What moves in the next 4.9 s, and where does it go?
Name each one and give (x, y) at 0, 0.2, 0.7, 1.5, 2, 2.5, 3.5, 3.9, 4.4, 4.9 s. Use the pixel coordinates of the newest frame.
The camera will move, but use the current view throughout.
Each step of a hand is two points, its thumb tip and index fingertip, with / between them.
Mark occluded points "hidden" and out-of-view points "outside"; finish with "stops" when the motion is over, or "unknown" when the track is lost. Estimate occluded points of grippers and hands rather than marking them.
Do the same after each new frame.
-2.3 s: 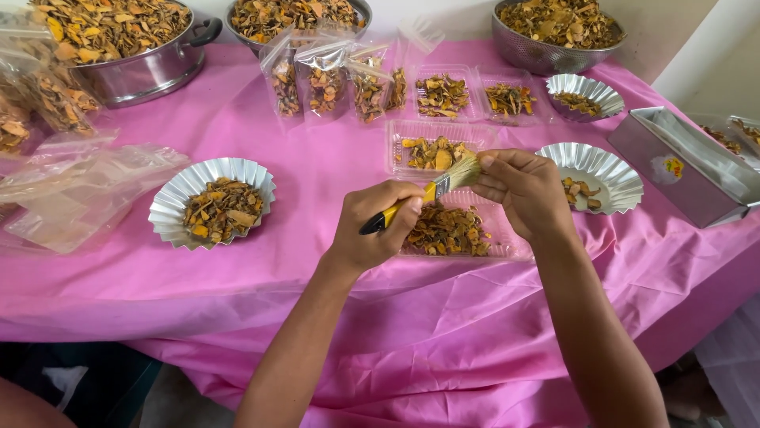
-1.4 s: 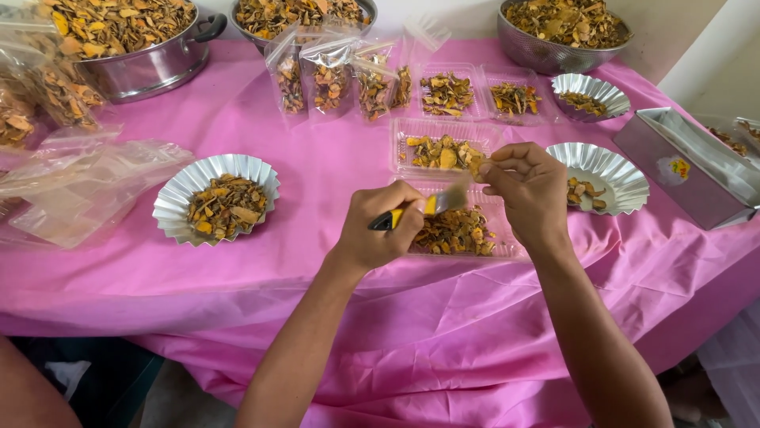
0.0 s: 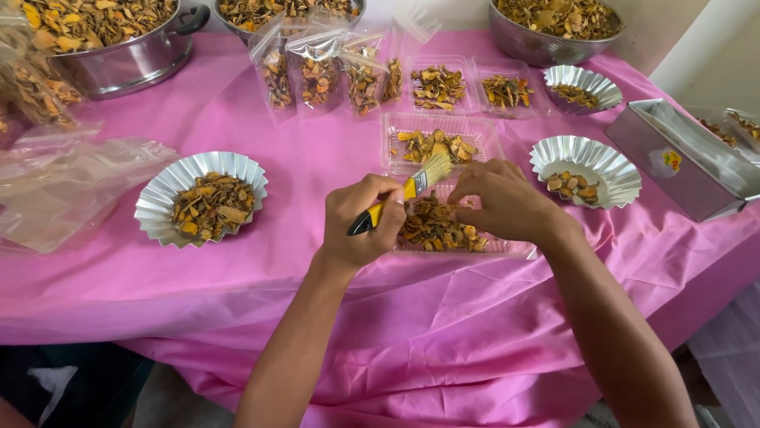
dried turmeric slice: hidden hidden hidden (450, 183) (456, 172) (470, 175) (519, 146) hidden hidden hidden
right hand: (450, 210)/(449, 210) (449, 206)/(446, 201) (439, 202)/(433, 198) (454, 186)/(452, 184) (460, 173)/(460, 171) (466, 168)/(462, 165) (535, 145)/(531, 148) (557, 150)/(577, 166) (449, 211)/(444, 210) (460, 190)/(458, 187)

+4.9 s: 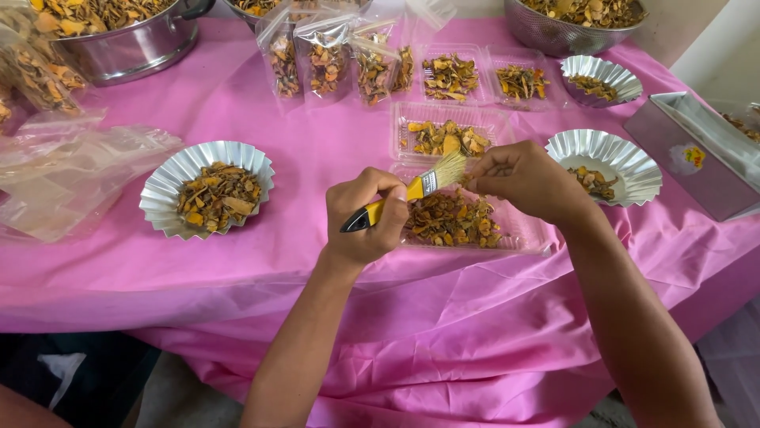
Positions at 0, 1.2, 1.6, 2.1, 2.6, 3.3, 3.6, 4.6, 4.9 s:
yellow and black paintbrush: (407, 191) (422, 195) (417, 199) (424, 195) (418, 187) (400, 199) stops
dried turmeric slice: (467, 181) (473, 174) (465, 166) (473, 172) (476, 168) (484, 166) (482, 167) hidden hidden
left hand: (399, 189)/(399, 202) (415, 199)/(414, 210) (411, 197)/(411, 207) (417, 198)/(414, 208) (412, 189)/(410, 200) (397, 184)/(399, 197) (403, 187)/(404, 199) (398, 183)/(396, 198) (397, 185)/(396, 201)
right hand: (470, 185)/(468, 181) (474, 176)/(471, 166) (476, 174)/(476, 168) (476, 172)/(475, 167) (478, 170)/(476, 164) (485, 175)/(477, 169) (483, 178)/(475, 174) (478, 191)/(467, 194) (486, 174)/(478, 169)

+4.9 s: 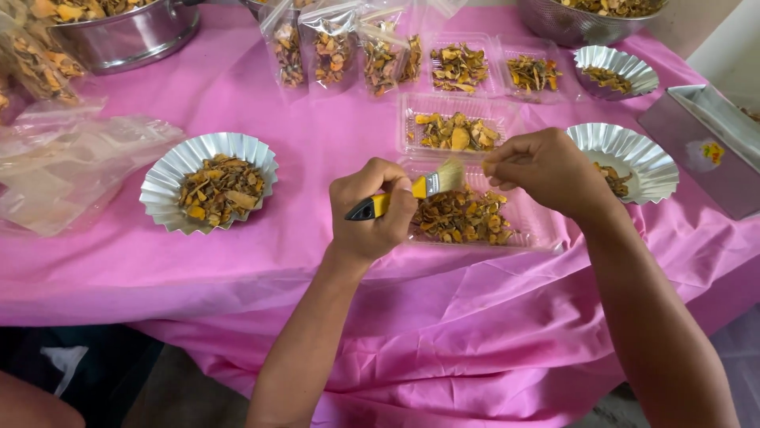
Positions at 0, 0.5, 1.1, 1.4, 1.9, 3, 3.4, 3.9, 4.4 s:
yellow and black paintbrush: (410, 193) (422, 191) (425, 194) (420, 184) (418, 183) (430, 184) (433, 187) (451, 204) (468, 224)
left hand: (405, 180)/(403, 196) (416, 190)/(414, 202) (421, 194)/(419, 206) (415, 184)/(413, 198) (414, 169)/(411, 183) (421, 187)/(421, 190) (421, 184)/(421, 198) (446, 218)/(443, 221) (470, 247)/(462, 244)
right hand: (495, 169)/(487, 163) (491, 163)/(490, 164) (493, 160)/(491, 166) (503, 166)/(497, 167) (606, 152)/(614, 158) (508, 182)/(500, 175) (504, 170)/(498, 165) (501, 182)/(498, 172) (505, 180)/(499, 173)

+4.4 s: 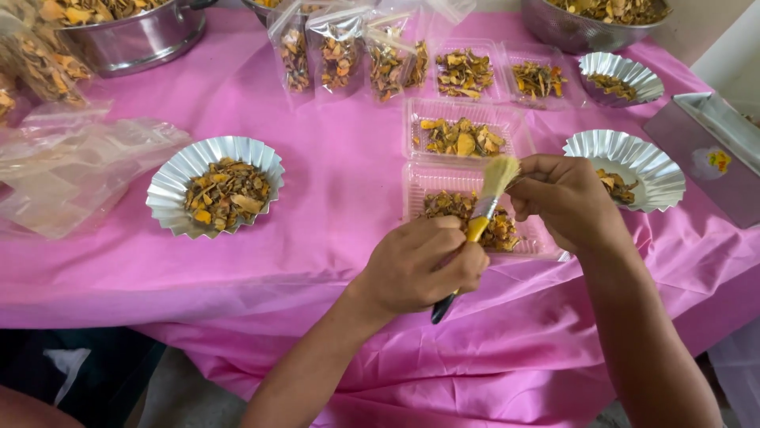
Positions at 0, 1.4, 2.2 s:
yellow and black paintbrush: (475, 231) (437, 219) (452, 221)
dried turmeric slice: hidden (514, 205) (540, 172)
left hand: (477, 254)/(469, 251) (437, 231)/(431, 233) (447, 223)/(445, 230)
right hand: (511, 186)/(505, 179) (521, 208)/(520, 210) (549, 185)/(542, 180)

